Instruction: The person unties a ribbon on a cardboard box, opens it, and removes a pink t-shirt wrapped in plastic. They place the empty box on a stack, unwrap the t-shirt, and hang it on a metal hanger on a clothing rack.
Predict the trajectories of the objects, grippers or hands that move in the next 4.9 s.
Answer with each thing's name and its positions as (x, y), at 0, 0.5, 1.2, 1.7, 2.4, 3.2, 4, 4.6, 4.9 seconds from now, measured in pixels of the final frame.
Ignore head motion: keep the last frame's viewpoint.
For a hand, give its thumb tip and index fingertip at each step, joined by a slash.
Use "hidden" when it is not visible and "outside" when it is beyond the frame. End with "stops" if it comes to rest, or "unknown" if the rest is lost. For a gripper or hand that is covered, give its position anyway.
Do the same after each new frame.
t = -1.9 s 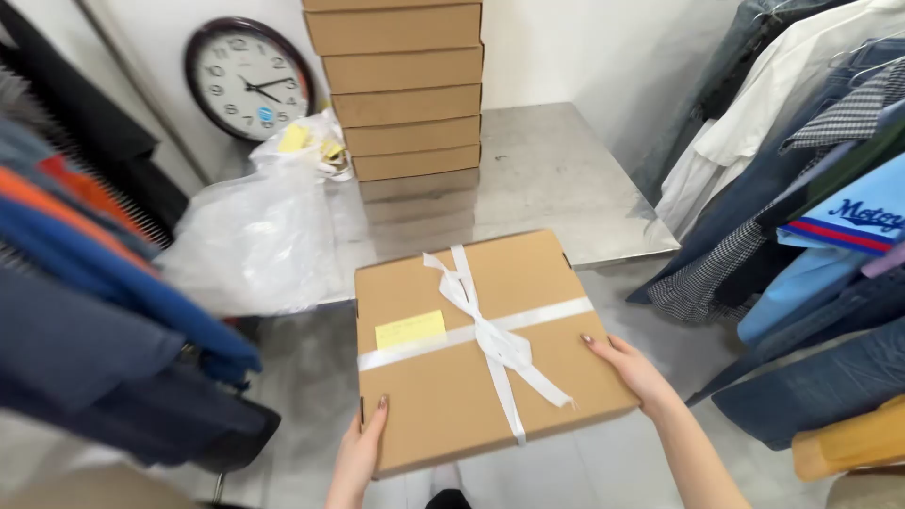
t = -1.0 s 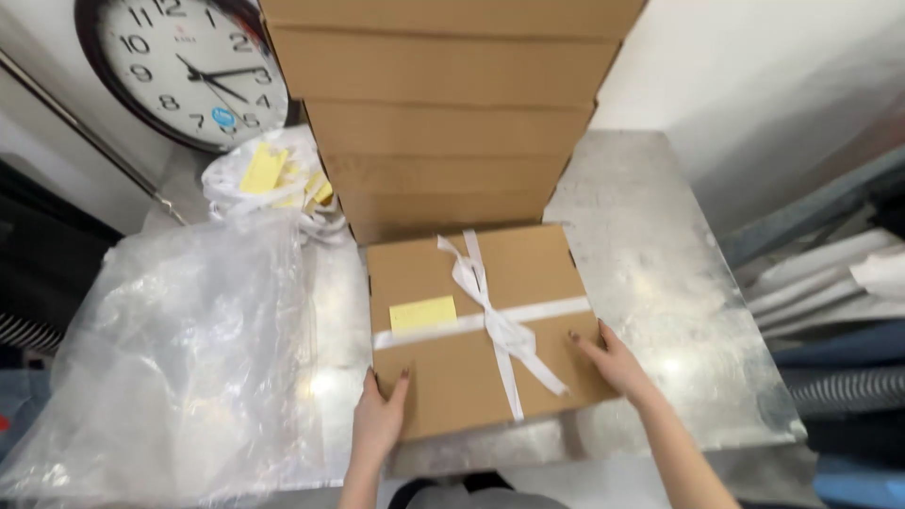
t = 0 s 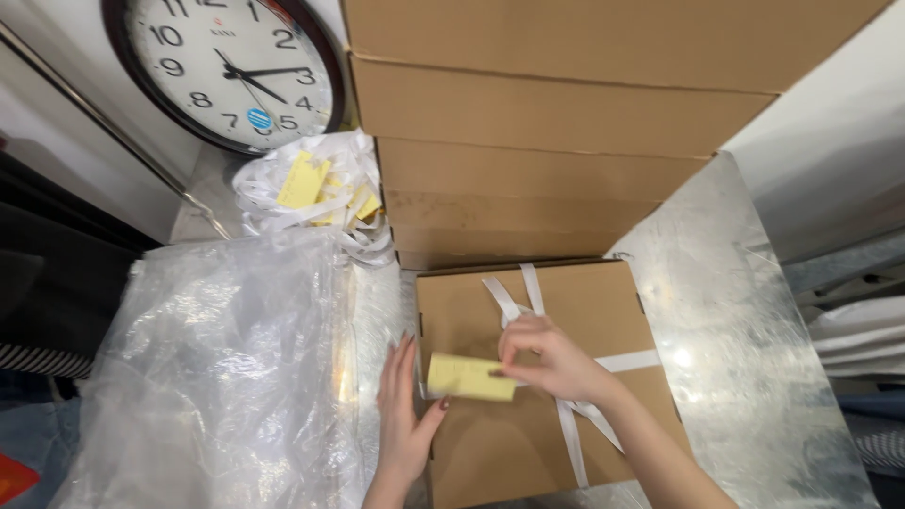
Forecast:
white satin ribbon: (563, 396) (563, 396) (560, 360) (561, 369) (565, 357) (588, 354) (608, 313) (590, 370) (558, 393)
yellow paper note: (471, 378) (332, 278) (318, 190) stops
left hand: (447, 395)/(413, 342) (313, 289)/(318, 308) (366, 244)/(361, 249) (503, 284)/(490, 293) (249, 269)/(253, 286) (518, 360)/(518, 361) (544, 304)/(555, 307) (522, 407)/(506, 376) (514, 410)/(500, 397)
right hand: (492, 373)/(514, 372) (508, 328)/(492, 303) (590, 380)/(596, 368) (578, 423)/(595, 398) (614, 406)/(611, 410) (652, 350)/(652, 350) (773, 432)/(756, 408) (671, 388)/(671, 360) (582, 405)/(586, 384)

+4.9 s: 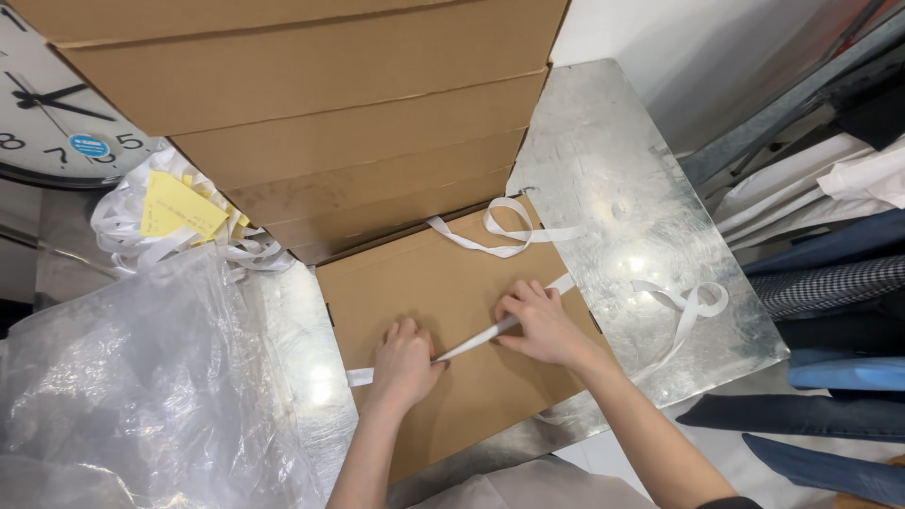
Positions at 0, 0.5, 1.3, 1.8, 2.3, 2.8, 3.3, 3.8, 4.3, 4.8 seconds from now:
brown cardboard mailer box: (464, 332) (464, 332) (464, 332) (464, 332) (464, 332) (464, 332) (464, 332) (464, 332) (398, 366) (452, 359)
white satin ribbon: (478, 339) (474, 321) (548, 256) (491, 242) (482, 253) (393, 273) (343, 391) (150, 382) (147, 426) (160, 418)
left hand: (442, 368)/(426, 361) (393, 366)/(394, 364) (438, 331)/(443, 324) (469, 262)/(467, 309) (512, 302)/(495, 248) (412, 242)/(462, 306) (470, 310)/(475, 332) (128, 412)/(113, 455) (302, 374)/(268, 373) (365, 360)/(329, 342)
right hand: (502, 344)/(501, 323) (550, 289)/(567, 301) (706, 106)/(665, 209) (530, 299)/(515, 222) (598, 195)/(590, 250) (483, 327)/(479, 316) (308, 356)/(355, 409) (457, 290)/(460, 251) (477, 235)/(483, 242) (274, 230)/(274, 239)

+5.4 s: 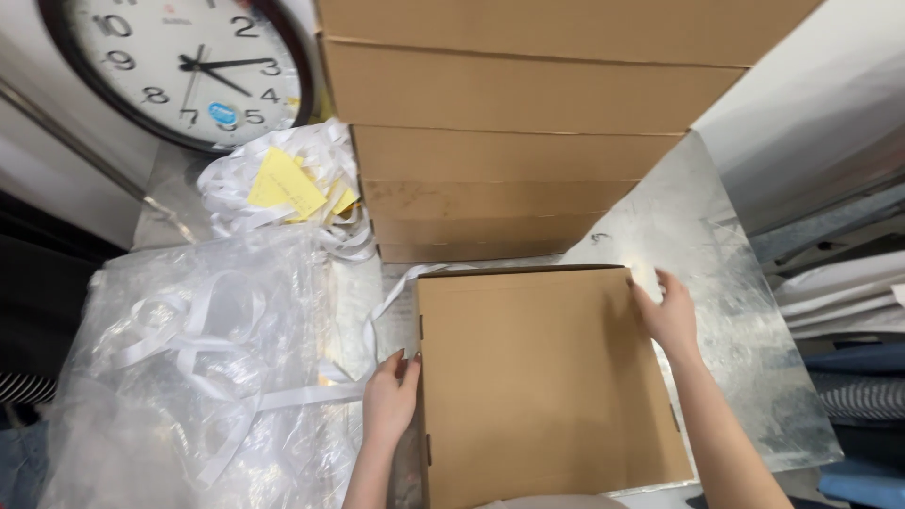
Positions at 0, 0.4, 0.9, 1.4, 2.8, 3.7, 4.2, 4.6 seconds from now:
brown cardboard mailer box: (544, 385) (553, 376) (616, 378) (625, 461) (552, 441) (539, 347) (547, 331) (510, 308)
pink t-shirt in clear plastic bag: hidden hidden hidden hidden hidden (593, 463) (593, 463) (534, 410)
left hand: (416, 358)/(403, 353) (423, 324)/(413, 321) (365, 438)/(384, 366) outside/(382, 438) outside/(405, 495) (413, 296)/(395, 294) (405, 270)/(347, 225) (462, 401)/(425, 384)
right hand: (633, 283)/(656, 271) (653, 302)/(641, 307) (795, 353)/(745, 325) (821, 388)/(738, 374) (682, 482)/(668, 464) (682, 262)/(681, 252) (700, 258)/(746, 216) (593, 388)/(618, 353)

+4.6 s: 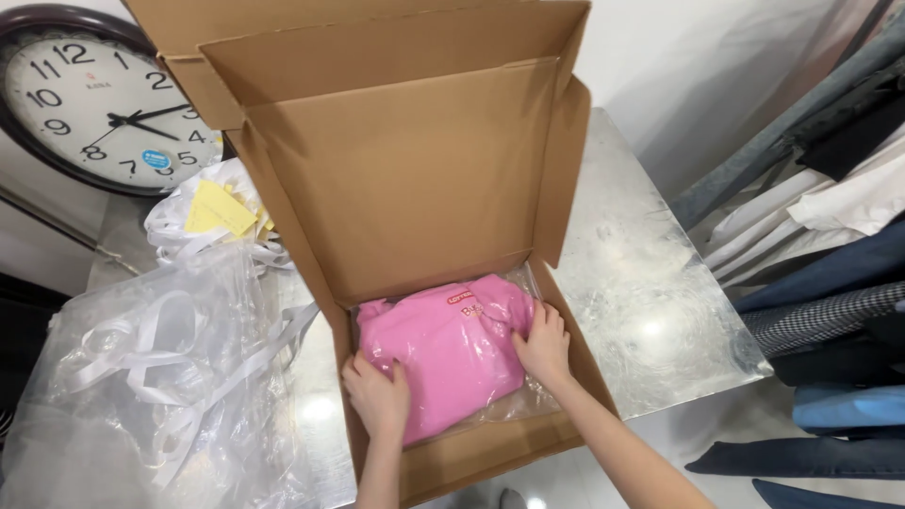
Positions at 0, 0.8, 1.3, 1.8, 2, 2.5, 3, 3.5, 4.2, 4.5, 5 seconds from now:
brown cardboard mailer box: (438, 290) (438, 290) (438, 290) (438, 290) (438, 290) (438, 290) (438, 290) (441, 278) (435, 344) (428, 353) (429, 341)
pink t-shirt in clear plastic bag: (450, 353) (454, 370) (472, 378) (703, 322) (672, 295) (651, 285) (637, 294) stops
left hand: (394, 363)/(359, 354) (396, 359)/(392, 379) (391, 357)/(380, 396) (642, 298)/(634, 322) (627, 277)/(621, 289) (641, 301)/(610, 269) (540, 225)/(533, 203) (296, 236)/(298, 255) (312, 436)/(257, 389) outside/(307, 444) (337, 488)/(347, 446)
right hand: (515, 334)/(534, 300) (523, 316)/(524, 326) (593, 305)/(605, 324) (798, 260)/(784, 268) (746, 244)/(740, 248) (664, 277)/(676, 253) (655, 189)/(653, 150) (555, 169)/(567, 185) (569, 340)/(583, 302) (589, 382)/(574, 340) (582, 388)/(553, 353)

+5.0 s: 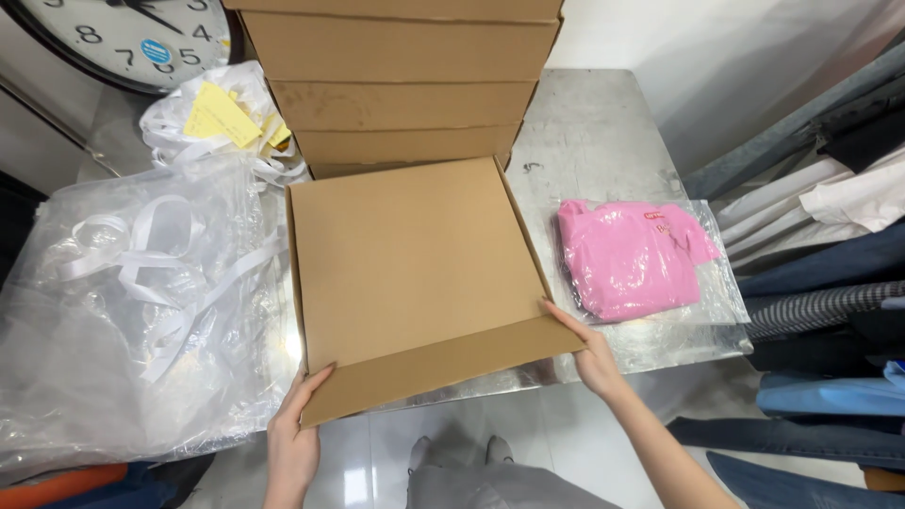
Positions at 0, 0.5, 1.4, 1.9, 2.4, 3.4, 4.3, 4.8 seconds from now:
brown cardboard mailer box: (421, 283) (452, 252) (417, 211) (418, 211) (412, 215) (430, 259) (423, 269) (434, 288)
left hand: (317, 407)/(330, 368) (208, 284)/(219, 236) (207, 191)/(209, 245) (214, 181)/(210, 244) (224, 199)/(223, 248) (286, 310)/(250, 271) (375, 303)/(337, 273) (340, 356)/(327, 333)
right hand: (570, 341)/(546, 304) (656, 189)/(614, 167) (653, 147)/(660, 175) (644, 140)/(671, 144) (640, 159)/(647, 200) (591, 255)/(632, 179) (483, 265)/(508, 233) (545, 304)/(541, 285)

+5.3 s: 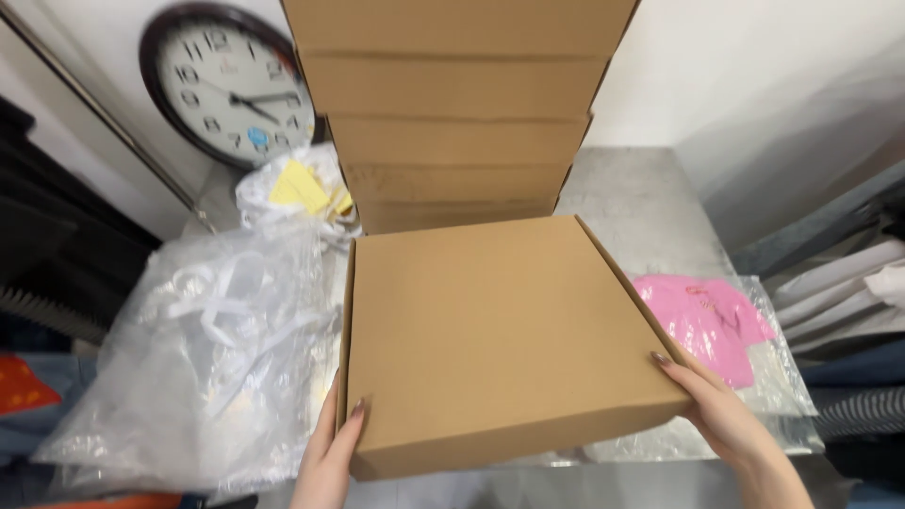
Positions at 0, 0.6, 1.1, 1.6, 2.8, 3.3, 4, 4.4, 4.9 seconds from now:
brown cardboard mailer box: (498, 339) (601, 232) outside outside hidden hidden hidden hidden hidden
white satin ribbon: (240, 328) (240, 328) (240, 328) (240, 328) (332, 324) (365, 316) (303, 342) (337, 354) (417, 301)
left hand: (359, 404)/(347, 368) (319, 355)/(296, 275) outside outside (354, 335)/(346, 318) (432, 318)/(436, 320) (294, 341)/(301, 346) (363, 365)/(364, 364) (530, 355)/(541, 362)
right hand: (658, 361)/(642, 340) (893, 314)/(885, 278) outside outside (505, 351)/(497, 342) (449, 369)/(451, 276) (432, 345)/(442, 353) (378, 345)/(394, 352) (458, 258)/(480, 280)

